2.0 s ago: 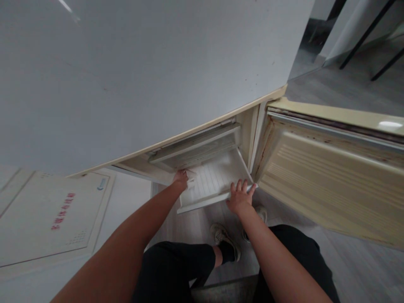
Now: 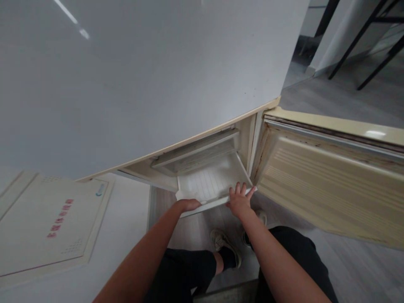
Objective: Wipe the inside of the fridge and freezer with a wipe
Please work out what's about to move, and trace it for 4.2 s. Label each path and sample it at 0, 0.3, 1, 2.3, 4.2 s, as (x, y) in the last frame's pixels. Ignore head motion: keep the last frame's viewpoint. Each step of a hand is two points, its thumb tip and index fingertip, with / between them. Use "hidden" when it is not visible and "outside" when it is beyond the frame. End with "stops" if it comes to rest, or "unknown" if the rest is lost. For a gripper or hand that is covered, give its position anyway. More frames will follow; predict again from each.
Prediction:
white wipe: (181, 196) hidden hidden hidden (203, 174)
translucent white freezer drawer: (211, 181) (212, 178) (213, 179) (212, 180) (209, 169)
right hand: (227, 203)/(231, 188) (227, 202)/(231, 188) (228, 202)/(231, 188) (233, 191)/(231, 176) (212, 172)/(219, 166)

